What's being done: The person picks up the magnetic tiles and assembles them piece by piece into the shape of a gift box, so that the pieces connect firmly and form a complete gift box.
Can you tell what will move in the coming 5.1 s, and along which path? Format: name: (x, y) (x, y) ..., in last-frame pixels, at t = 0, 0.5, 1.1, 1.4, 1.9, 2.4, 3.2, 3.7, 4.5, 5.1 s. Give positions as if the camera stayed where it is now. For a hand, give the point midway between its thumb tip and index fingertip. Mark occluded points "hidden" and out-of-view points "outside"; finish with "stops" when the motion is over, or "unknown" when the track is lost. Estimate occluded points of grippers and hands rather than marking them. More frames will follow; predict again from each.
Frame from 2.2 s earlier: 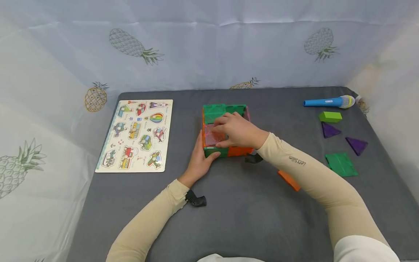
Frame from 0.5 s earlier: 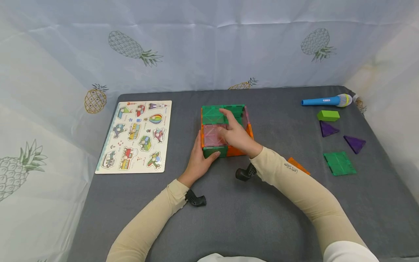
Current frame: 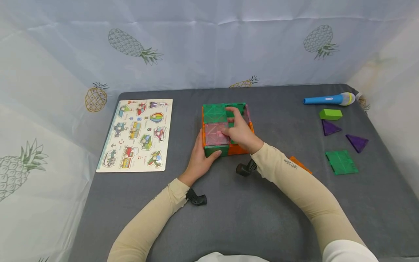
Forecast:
orange square magnetic tile: (300, 165) (300, 165) (300, 165) (300, 165) (295, 166) (252, 113) (236, 111) (233, 114) (233, 114) (239, 112)
right hand: (223, 118) (222, 119) (227, 115) (264, 137) (287, 171) (248, 119) (229, 115) (220, 114) (222, 113) (295, 128)

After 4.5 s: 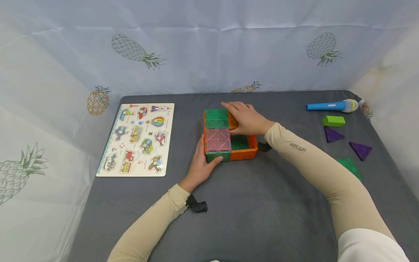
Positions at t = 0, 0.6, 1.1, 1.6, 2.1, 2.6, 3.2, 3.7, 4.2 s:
green square magnetic tile: (349, 167) (349, 167) (350, 164) (300, 141) (246, 139) stops
purple triangular magnetic tile: (333, 135) (333, 135) (333, 135) (333, 135) (333, 135) (333, 135) (333, 131) (327, 140) (312, 131)
right hand: (224, 118) (298, 134) (341, 162) (290, 143) (241, 144) (244, 142) (333, 131) (330, 146) (311, 129)

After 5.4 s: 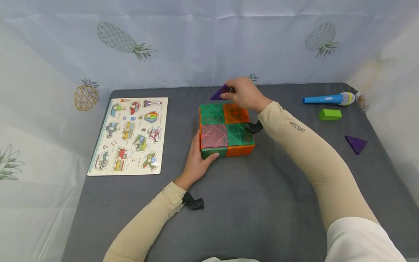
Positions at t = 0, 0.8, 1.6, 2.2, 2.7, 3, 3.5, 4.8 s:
purple triangular magnetic tile: (222, 94) (225, 117) (226, 119) (232, 106) (227, 116) (225, 118) (212, 120) (215, 119)
right hand: (222, 97) (226, 120) (229, 122) (231, 110) (228, 118) (225, 121) (215, 124) (248, 110)

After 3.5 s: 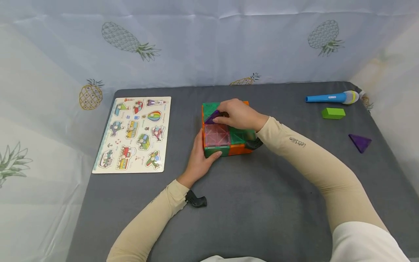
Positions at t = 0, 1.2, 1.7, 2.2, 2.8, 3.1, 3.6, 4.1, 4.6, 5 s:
orange square magnetic tile: (244, 104) (244, 104) (244, 104) (244, 104) (244, 104) (244, 104) (244, 104) (239, 107) (236, 107) (235, 106)
purple triangular magnetic tile: (361, 143) (361, 143) (359, 140) (334, 128) (245, 118) (245, 119) (247, 117) (247, 113) stops
left hand: (211, 139) (212, 139) (206, 124) (213, 122) (218, 123) (216, 125) (215, 123) (217, 121) stops
right hand: (218, 123) (251, 109) (362, 142) (323, 125) (243, 120) (243, 122) (243, 119) stops

